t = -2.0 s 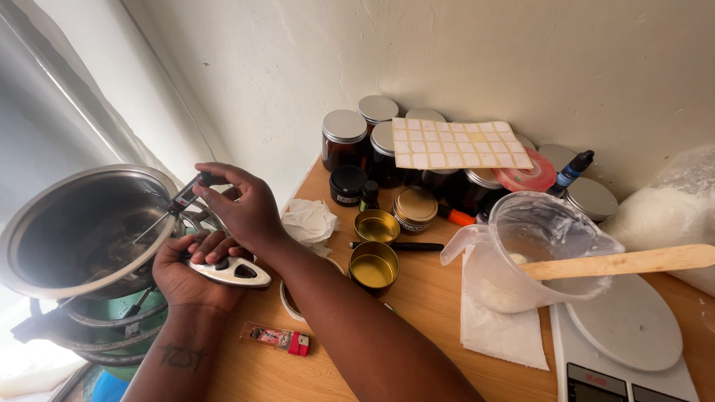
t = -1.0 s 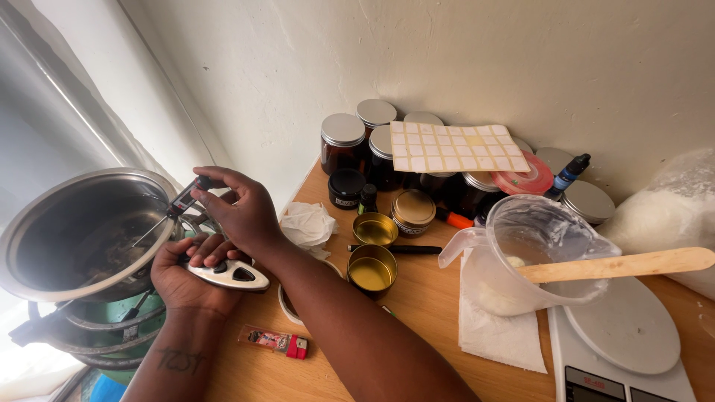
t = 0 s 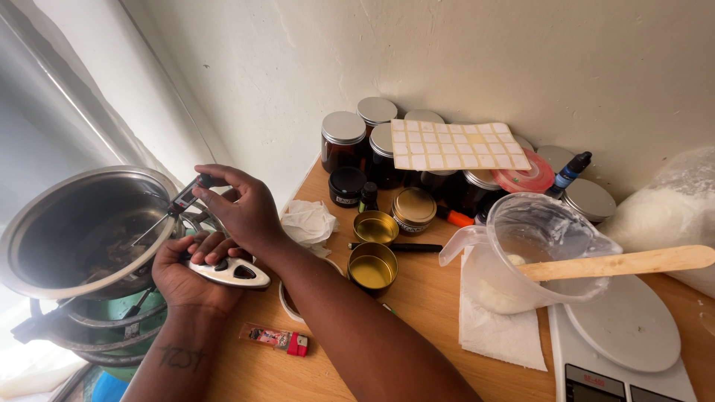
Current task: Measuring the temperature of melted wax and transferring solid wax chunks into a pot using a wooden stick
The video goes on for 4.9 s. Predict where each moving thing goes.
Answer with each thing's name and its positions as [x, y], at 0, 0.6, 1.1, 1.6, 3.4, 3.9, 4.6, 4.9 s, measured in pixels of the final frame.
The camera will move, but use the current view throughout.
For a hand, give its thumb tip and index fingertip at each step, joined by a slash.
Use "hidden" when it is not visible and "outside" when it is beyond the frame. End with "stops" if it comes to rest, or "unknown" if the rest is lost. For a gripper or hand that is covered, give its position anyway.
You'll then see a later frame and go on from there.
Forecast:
digital probe thermometer: [182, 202] [185, 202] [188, 201] [183, 202] [185, 205] [188, 202] [189, 194] [198, 191]
left hand: [186, 242]/[188, 251] [183, 248]/[200, 238] [10, 344]/[34, 317] [41, 334]/[51, 314] unknown
right hand: [198, 191]/[196, 169] [204, 192]/[204, 169] [206, 189]/[208, 168] [204, 191]/[205, 169] [206, 192]/[209, 170] [207, 191]/[209, 168] [211, 184]/[214, 164] [222, 173]/[228, 158]

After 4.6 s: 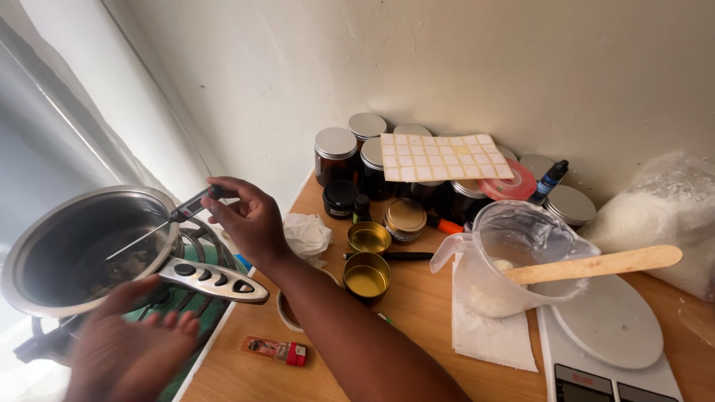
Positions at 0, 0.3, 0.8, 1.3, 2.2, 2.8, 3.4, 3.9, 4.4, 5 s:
steel saucepan: [95, 251] [96, 250] [85, 256] [88, 260] [87, 260] [82, 262] [81, 265] [84, 260] [85, 262] [99, 284]
digital probe thermometer: [183, 212] [192, 209] [251, 152] [351, 225] [387, 250] [421, 300] [436, 292] [454, 288] stops
left hand: [153, 284]/[160, 304] [196, 263]/[183, 275] [189, 246]/[191, 252] [188, 249]/[190, 257] [185, 255]/[187, 263] [184, 259]/[183, 273] [183, 260]/[182, 272] [190, 254]/[197, 250] [202, 246]/[206, 247] [269, 272]/[279, 268]
right hand: [205, 202]/[208, 182] [215, 191]/[221, 176] [288, 166]/[286, 172] [372, 240]/[370, 226] [415, 290]/[410, 269] [422, 355]/[423, 332] [412, 340]/[412, 309] [222, 306]/[231, 283] [213, 301]/[226, 280] [275, 340]/[292, 323]

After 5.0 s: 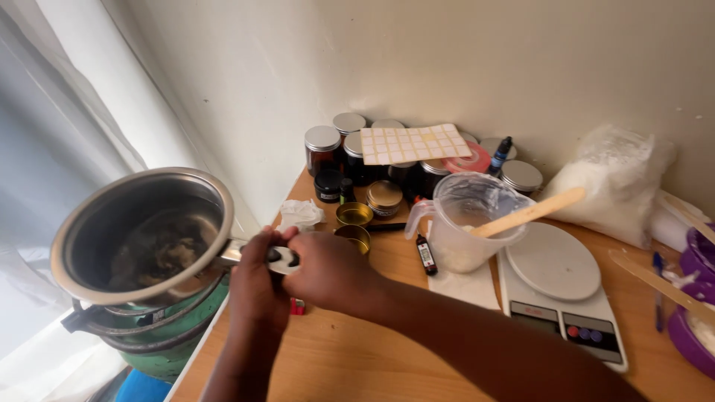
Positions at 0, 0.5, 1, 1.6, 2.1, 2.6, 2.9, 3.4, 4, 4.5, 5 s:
steel saucepan: [146, 237] [320, 313] [413, 382] [425, 354] [420, 343] [425, 340] stops
clear plastic measuring jug: [469, 221] [469, 221] [469, 221] [469, 221] [469, 221] [469, 221] [469, 221] [476, 217] [493, 197] [484, 168] [471, 144]
wooden stirring stick: [527, 213] [527, 213] [527, 213] [527, 213] [527, 213] [527, 213] [527, 213] [535, 215] [574, 186] [569, 154] [578, 98]
flat white paper napkin: [463, 284] [463, 284] [463, 284] [463, 284] [463, 284] [463, 284] [463, 284] [463, 284] [481, 262] [463, 237] [465, 240]
left hand: [271, 232]/[279, 232] [470, 315]/[477, 303] [558, 395]/[576, 395] [558, 366]/[575, 385] outside outside [428, 276]/[447, 277] [377, 205]/[377, 227] [455, 224]/[446, 193] [446, 147]/[443, 156] [411, 120]/[409, 133]
right hand: [279, 275]/[291, 269] [471, 369]/[476, 358] outside outside outside [578, 308]/[572, 333] [528, 236]/[523, 240] [521, 224]/[515, 234] [552, 199]/[546, 211] [584, 171]/[541, 187] [502, 245]/[498, 243]

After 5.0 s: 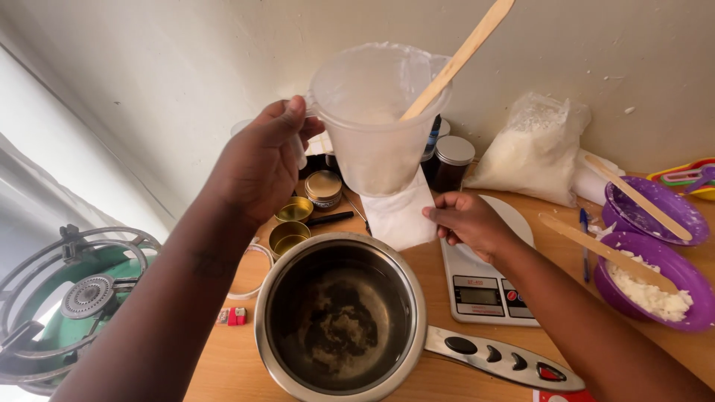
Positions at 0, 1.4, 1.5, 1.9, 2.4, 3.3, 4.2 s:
clear plastic measuring jug: [377, 117] [348, 275] [347, 282] [335, 302] stops
wooden stirring stick: [459, 58] [397, 299] [396, 306] [385, 333] [375, 335] [351, 320] [389, 335]
flat white paper napkin: [399, 214] [406, 232] stops
open gold candle tin: [288, 238] [288, 238] [288, 238] [288, 238] [288, 238] [287, 238] [348, 182]
left hand: [299, 97]/[306, 111] [278, 263]/[287, 269] [281, 269]/[293, 275] [263, 281]/[269, 282] [261, 287]/[271, 287] [264, 289]/[277, 287] [264, 284]/[275, 282]
right hand: [429, 214]/[427, 213] [441, 289]/[404, 261] [439, 292]/[409, 281] [430, 261]/[410, 257] [326, 207]/[308, 210] [313, 239]/[255, 229] [365, 192]/[338, 162]

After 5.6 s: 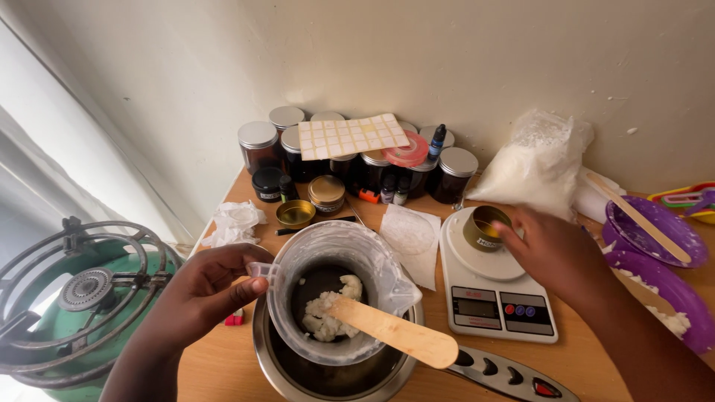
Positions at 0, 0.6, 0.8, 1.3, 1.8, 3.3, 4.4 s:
wooden stirring stick: [393, 329] [391, 327] [390, 327] [392, 334] [392, 332] [378, 292] [391, 263]
left hand: [268, 282]/[277, 284] [266, 282]/[278, 268] [266, 281]/[281, 271] [267, 285]/[275, 286] [266, 285]/[271, 285] [271, 284]/[287, 266] [281, 293]/[292, 269]
right hand: [496, 226]/[521, 240] [509, 314]/[531, 329] [510, 317]/[532, 328] [515, 307]/[535, 322] [536, 257]/[514, 250] [390, 300]/[382, 289] [398, 246]/[386, 240]

